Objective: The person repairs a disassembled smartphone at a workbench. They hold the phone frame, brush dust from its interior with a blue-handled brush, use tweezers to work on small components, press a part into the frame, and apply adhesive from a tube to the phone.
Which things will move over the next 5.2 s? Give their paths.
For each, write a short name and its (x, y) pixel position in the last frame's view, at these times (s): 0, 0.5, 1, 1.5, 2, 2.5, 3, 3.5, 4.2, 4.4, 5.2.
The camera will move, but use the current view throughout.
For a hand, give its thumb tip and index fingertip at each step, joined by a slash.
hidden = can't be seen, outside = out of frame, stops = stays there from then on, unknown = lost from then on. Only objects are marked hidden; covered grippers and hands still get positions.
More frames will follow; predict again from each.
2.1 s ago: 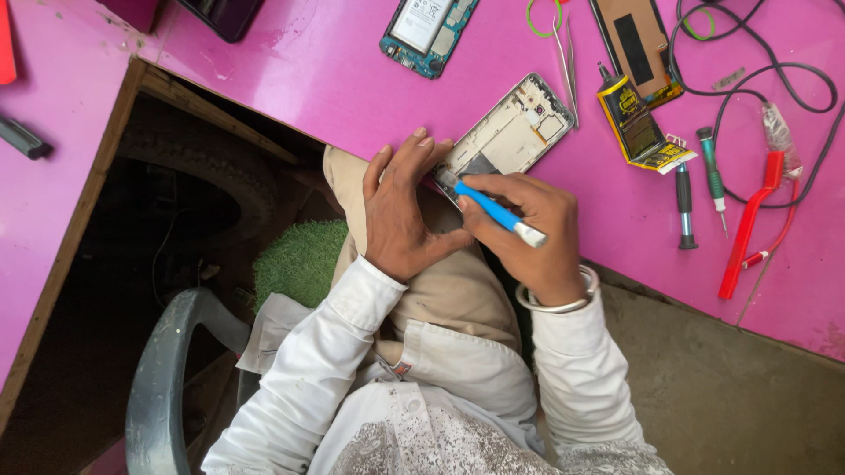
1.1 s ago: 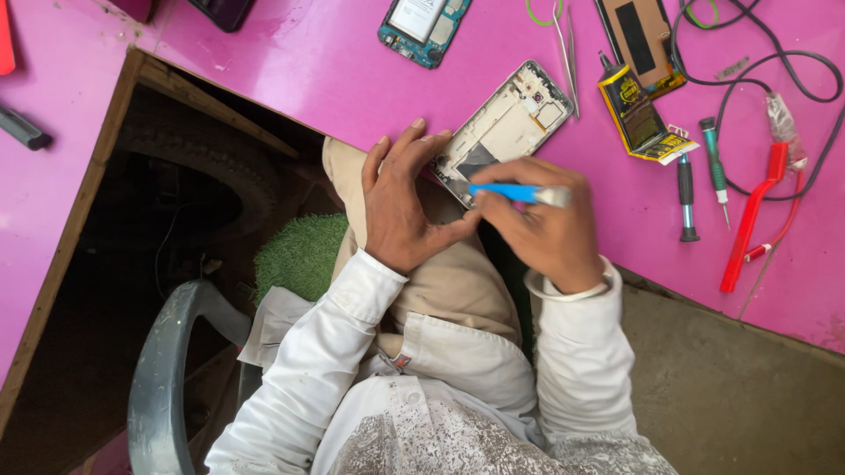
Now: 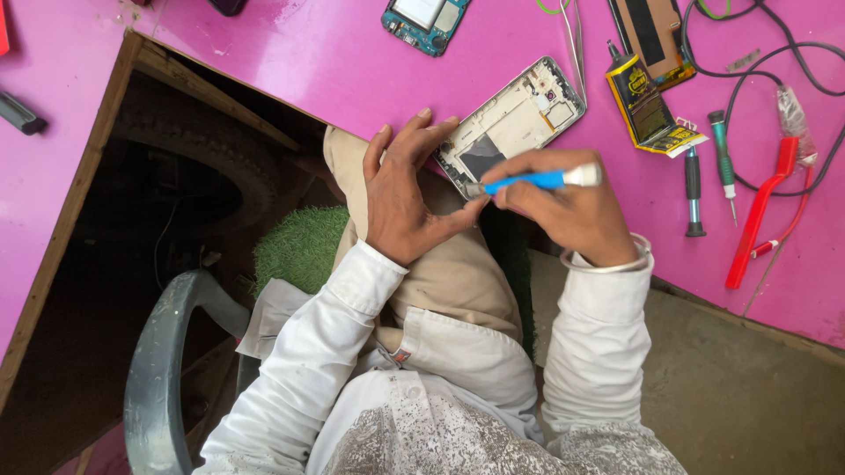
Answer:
cream phone back housing: (510, 128) (510, 125) (506, 125) (503, 123) (505, 126) (494, 142) (486, 135) (482, 128) (480, 118) (485, 115) (487, 114)
blue-handled scraper tool: (531, 182) (529, 161) (509, 142) (480, 131) (490, 142) (577, 163) (604, 174) (603, 172) (610, 167) (618, 170) (635, 171)
left hand: (481, 198)/(436, 129) (482, 197)/(434, 129) (479, 199)/(432, 134) (480, 193)/(433, 138) (482, 198)/(437, 142) (504, 204)/(422, 122) (527, 182)/(419, 93) (501, 194)/(419, 120) (478, 189)/(421, 129) (477, 185)/(426, 126) (478, 185)/(423, 121)
right hand: (502, 185)/(489, 175) (501, 165)/(491, 168) (484, 140)/(485, 162) (476, 137)/(476, 158) (489, 144)/(487, 166) (598, 138)/(568, 140) (626, 149)/(592, 137) (624, 150)/(587, 140) (620, 150)/(583, 143) (628, 153)/(592, 144) (635, 158)/(598, 148)

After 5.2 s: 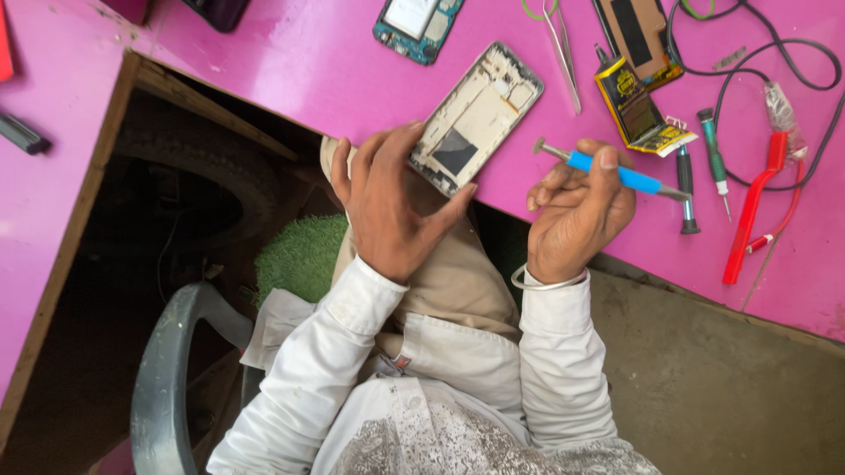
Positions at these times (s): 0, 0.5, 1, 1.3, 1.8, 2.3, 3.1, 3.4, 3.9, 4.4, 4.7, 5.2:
cream phone back housing: (475, 120) (612, 192) (475, 132) (507, 118) (507, 118) (507, 118) (507, 118) (494, 118) (478, 152) (504, 113) stops
blue-handled scraper tool: (613, 172) (670, 216) (731, 152) (740, 139) (779, 141) stops
grey phone chassis with teal circuit board: (420, 12) (420, 12) (420, 12) (420, 12) outside outside (539, 134) (535, 135) (502, 153) (502, 116) stops
left hand: (470, 190)/(414, 129) (573, 332)/(392, 342) (500, 205)/(441, 164) (517, 169)/(459, 115) (461, 27)/outside outside (439, 152)/(415, 165) (452, 172)/(424, 155) (445, 175)/(449, 129) (459, 100)/(484, 77) (458, 105)/(481, 79) (465, 109)/(482, 82)
right hand: (624, 158)/(587, 149) (655, 163)/(616, 140) (689, 160)/(680, 150) (707, 168)/(773, 138) (713, 161)/(782, 154) (605, 182)/(645, 158) (545, 160)/(538, 146) (548, 152)/(549, 125) (520, 159)/(530, 127) (522, 125)/(532, 99) (522, 125)/(531, 96) (514, 129)/(534, 105)

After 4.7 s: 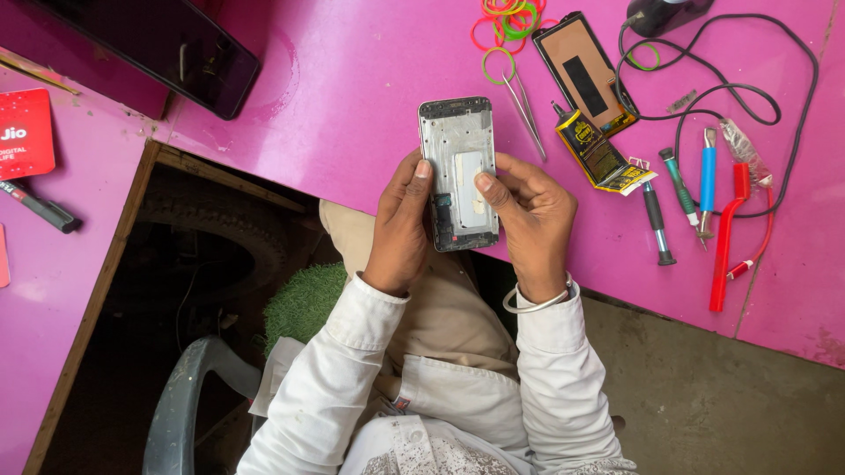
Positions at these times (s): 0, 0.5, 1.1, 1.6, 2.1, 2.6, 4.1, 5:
cream phone back housing: (458, 173) (455, 174) (457, 179) (466, 171) (454, 178) (451, 176) (445, 176) (407, 177)
grey phone chassis with teal circuit board: (459, 173) (457, 174) (459, 179) (466, 175) (454, 185) (453, 184) (446, 177) (409, 174)
left hand: (421, 167)/(443, 142) (428, 170)/(444, 144) (429, 177)/(446, 153) (438, 197)/(425, 161) (429, 188)/(427, 166) (428, 187)/(426, 166) (416, 151)/(401, 126) (303, 161)/(383, 88)
right hand: (481, 179)/(488, 153) (475, 183)/(493, 160) (481, 182)/(483, 162) (532, 190)/(543, 163) (523, 186)/(523, 156) (521, 183)/(522, 155) (498, 217)/(530, 151) (457, 237)/(496, 188)

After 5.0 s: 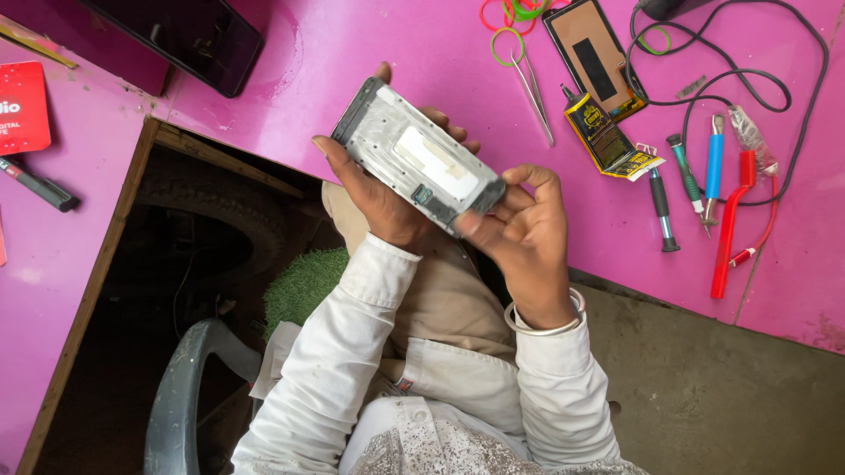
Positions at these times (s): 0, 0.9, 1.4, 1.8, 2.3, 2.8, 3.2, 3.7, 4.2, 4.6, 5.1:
cream phone back housing: (417, 157) (451, 144) (456, 142) (463, 150) (466, 150) (487, 164) (486, 189) (483, 183) (472, 152) (467, 154) (463, 154)
grey phone chassis with teal circuit board: (417, 156) (508, 140) (483, 150) (472, 149) (467, 151) (487, 167) (484, 197) (484, 194) (472, 157) (466, 162) (465, 158)
left hand: (311, 140)/(391, 68) (418, 118)/(460, 109) (424, 121)/(459, 112) (424, 121)/(461, 110) (449, 142)/(472, 117) (473, 165)/(484, 136) (471, 162)/(491, 143) (438, 141)/(449, 125) (440, 155)/(429, 113) (448, 158)/(446, 135) (488, 154)/(504, 126)
right hand: (465, 220)/(505, 171) (489, 186)/(550, 111) (467, 194)/(567, 89) (466, 197)/(546, 96) (460, 200)/(531, 87) (525, 150)/(521, 116) (528, 174)/(522, 153) (507, 187)/(506, 159) (544, 159)/(535, 136) (534, 156)/(526, 133) (524, 157)/(517, 137)

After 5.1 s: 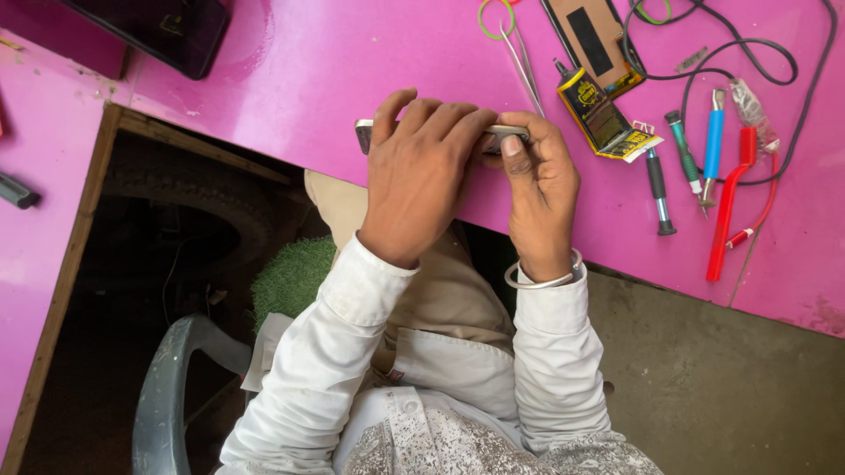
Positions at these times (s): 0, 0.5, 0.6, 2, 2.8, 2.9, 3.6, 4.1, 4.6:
cream phone back housing: (446, 137) (453, 134) (456, 130) (440, 113) (462, 138) (459, 136) (455, 143) (452, 120) (406, 93)
grey phone chassis with teal circuit board: (449, 142) (454, 141) (456, 136) (440, 118) (462, 146) (459, 145) (455, 149) (451, 124) (406, 93)
left hand: (473, 138)/(489, 107) (444, 137)/(450, 107) (411, 133)/(406, 112) (418, 146)/(343, 68) (407, 146)/(407, 127) (405, 142)/(406, 122) (484, 149)/(506, 119) (454, 124)/(388, 64) (401, 105)/(404, 79)
right hand: (511, 140)/(504, 118) (515, 136)/(512, 117) (516, 132)/(520, 107) (510, 150)/(502, 129) (521, 139)/(527, 118) (533, 135)/(530, 115) (526, 144)/(519, 121) (514, 154)/(512, 133) (592, 149)/(601, 136)

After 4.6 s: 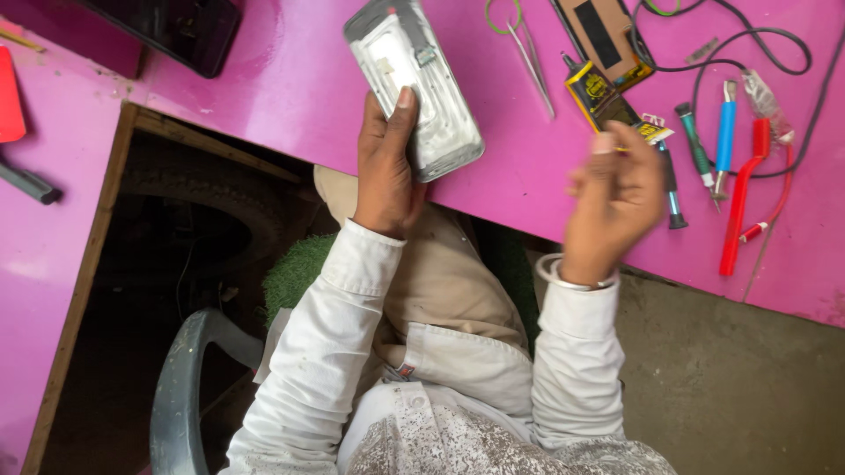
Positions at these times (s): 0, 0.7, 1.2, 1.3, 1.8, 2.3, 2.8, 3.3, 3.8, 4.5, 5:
cream phone back housing: (413, 87) (418, 95) (426, 103) (418, 107) (420, 119) (422, 130) (433, 134) (436, 134) (441, 135) (443, 132) (458, 136)
grey phone chassis with teal circuit board: (413, 87) (418, 95) (425, 103) (415, 107) (416, 119) (418, 130) (429, 134) (432, 134) (438, 135) (442, 132) (457, 136)
black and yellow adhesive tube: (606, 103) (514, 90) stops
small SIM card tray: hidden (618, 107) (592, 125) (576, 139) (531, 156) (480, 165) (481, 166) (483, 160) (484, 150) (491, 150) (503, 145)
left hand: (408, 99)/(411, 74) (409, 107)/(418, 83) (422, 115)/(428, 92) (417, 117)/(425, 93) (417, 123)/(433, 101) (414, 130)/(433, 114) (428, 138)/(443, 113) (430, 140)/(444, 111) (440, 141)/(445, 112) (451, 142)/(446, 102) (458, 139)/(439, 88)
right hand: (600, 141)/(609, 128) (604, 131)/(620, 120) (593, 135)/(606, 121) (577, 151)/(592, 140) (536, 164)/(542, 152) (479, 187)/(491, 157) (484, 182)/(492, 159) (493, 167)/(501, 149) (494, 162)/(509, 143) (497, 162)/(513, 145) (511, 158)/(533, 130)

